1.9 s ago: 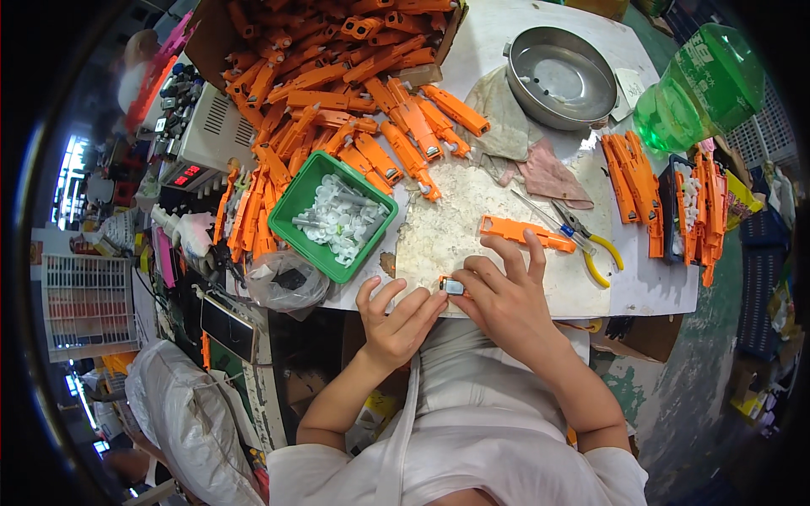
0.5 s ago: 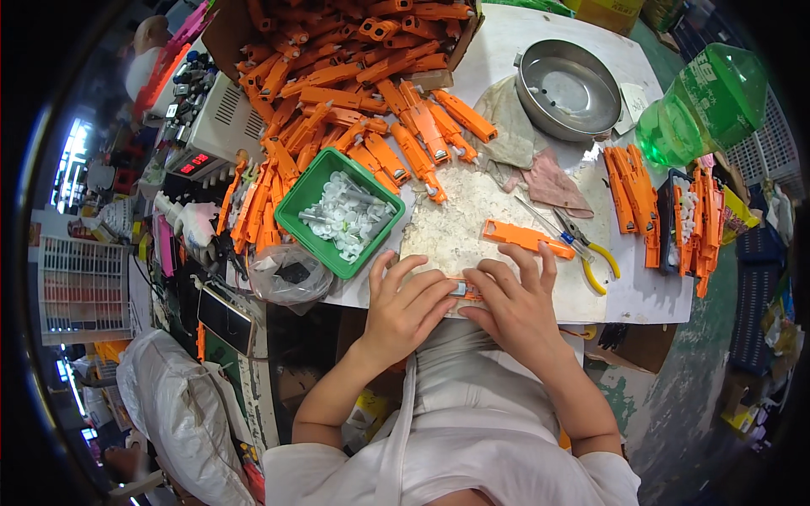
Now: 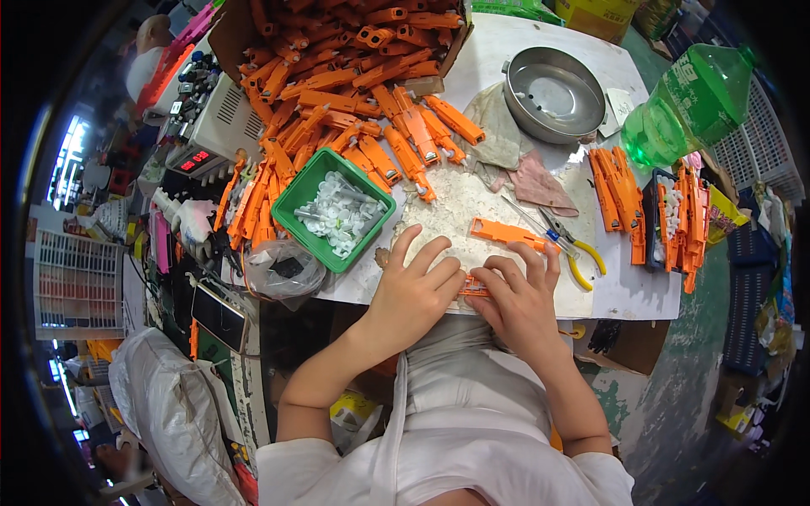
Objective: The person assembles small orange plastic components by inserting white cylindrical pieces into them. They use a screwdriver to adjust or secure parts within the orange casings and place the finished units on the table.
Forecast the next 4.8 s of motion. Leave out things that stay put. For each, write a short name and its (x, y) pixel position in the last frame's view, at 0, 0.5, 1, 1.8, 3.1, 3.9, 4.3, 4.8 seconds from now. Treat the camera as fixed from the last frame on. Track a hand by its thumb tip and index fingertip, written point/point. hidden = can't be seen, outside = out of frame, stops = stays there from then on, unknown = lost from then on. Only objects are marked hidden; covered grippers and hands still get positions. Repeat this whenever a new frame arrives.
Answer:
thin metal pin: hidden hidden hidden hidden hidden (585, 293) (587, 300) (560, 307)
left hand: (456, 290)/(458, 278) (455, 289)/(455, 274) (453, 286)/(454, 275) (527, 320)/(538, 311) (357, 179)/(355, 159) (328, 232)/(323, 229) stops
right hand: (472, 301)/(481, 276) (467, 299)/(477, 277) (464, 302)/(475, 278) (542, 313)/(541, 310) (637, 300)/(632, 311) (594, 289)/(593, 300) (598, 295)/(597, 304) (569, 301)/(573, 309)

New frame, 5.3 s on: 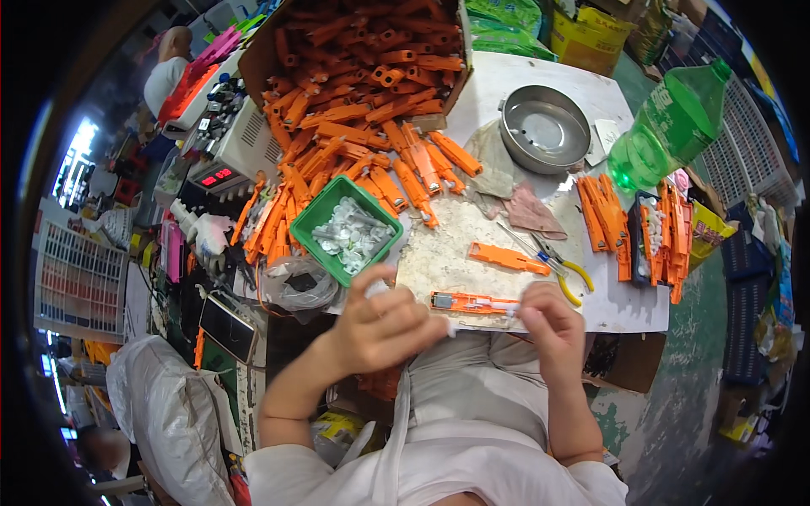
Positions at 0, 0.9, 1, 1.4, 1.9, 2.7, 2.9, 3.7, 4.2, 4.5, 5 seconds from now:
small white plastic piece: (451, 328) (474, 357) (475, 357) hidden hidden (464, 352) (478, 357) (476, 334) hidden hidden hidden
left hand: (434, 331)/(435, 326) (466, 358)/(465, 353) (465, 359)/(463, 354) (468, 341)/(461, 331) unknown
right hand: (517, 313)/(521, 315) (476, 338)/(478, 338) (475, 338)/(477, 339) (491, 322)/(490, 308) (465, 311)/(462, 308) (471, 360)/(478, 333) (481, 367)/(489, 336) (500, 339)/(501, 315) (533, 331)/(531, 319) stops

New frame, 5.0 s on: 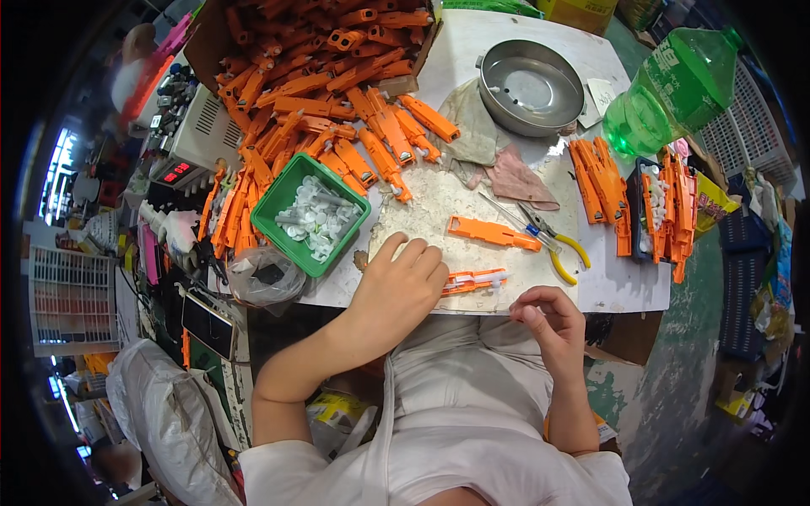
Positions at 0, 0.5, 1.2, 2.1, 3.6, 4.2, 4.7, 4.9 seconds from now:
open orange casing with inner parts: (470, 281) (457, 285) (453, 289) (464, 288) (474, 307) (495, 345) (494, 337) (466, 308)
orange casing cover: (494, 234) (487, 232) (462, 280) (466, 283) (474, 302) (497, 342) (497, 335) (466, 305)
left hand: (430, 291)/(433, 275) (416, 299)/(411, 271) (423, 301)/(416, 276) (434, 300)/(436, 275) (446, 324)/(431, 310) (490, 362)/(498, 329) (492, 364)/(509, 323) (462, 333)/(489, 296)
right hand: (521, 310)/(523, 294) (493, 256)/(490, 228) (484, 298)/(475, 270) (479, 296)/(478, 273) (516, 301)/(504, 274) (531, 330)/(507, 324) (546, 289)/(537, 277) (598, 324)/(594, 315)

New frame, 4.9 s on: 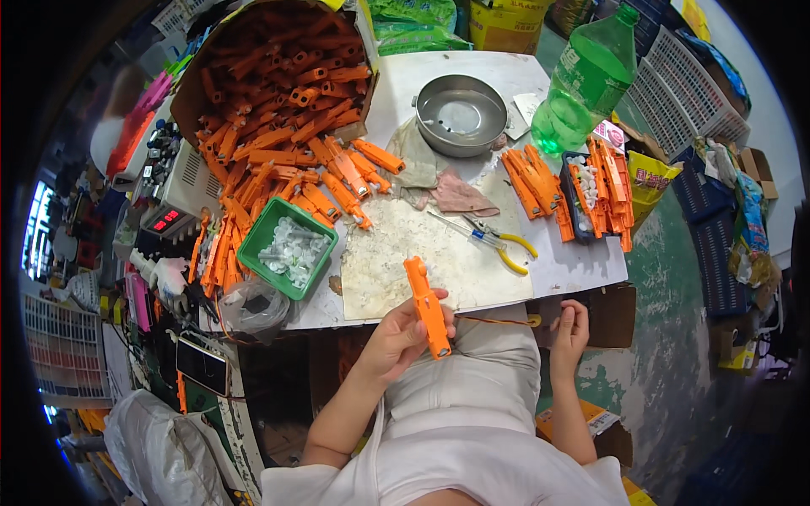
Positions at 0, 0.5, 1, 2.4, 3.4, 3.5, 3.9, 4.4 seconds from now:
open orange casing with inner parts: (428, 307) (438, 302) (437, 281) (433, 259) (414, 249) stops
orange casing cover: (428, 305) (438, 299) (437, 278) (432, 256) (414, 246) stops
yellow test plug with wires: (534, 320) (532, 309) (479, 327) (470, 302) (523, 328) (531, 326) (483, 337) (343, 370)
left hand: (426, 327)/(448, 296) (430, 314)/(449, 287) (454, 293)/(435, 264) (448, 273)/(426, 240) (416, 264)/(409, 233) (416, 262)/(390, 221) (464, 360)/(463, 328) (342, 372)/(357, 370)
right hand: (561, 308)/(557, 302) (540, 295)/(543, 287) (449, 334)/(478, 317) (443, 300)/(455, 287) (511, 309)/(507, 308) (517, 309)/(511, 309) (490, 335)/(490, 300) (571, 305)/(625, 249)

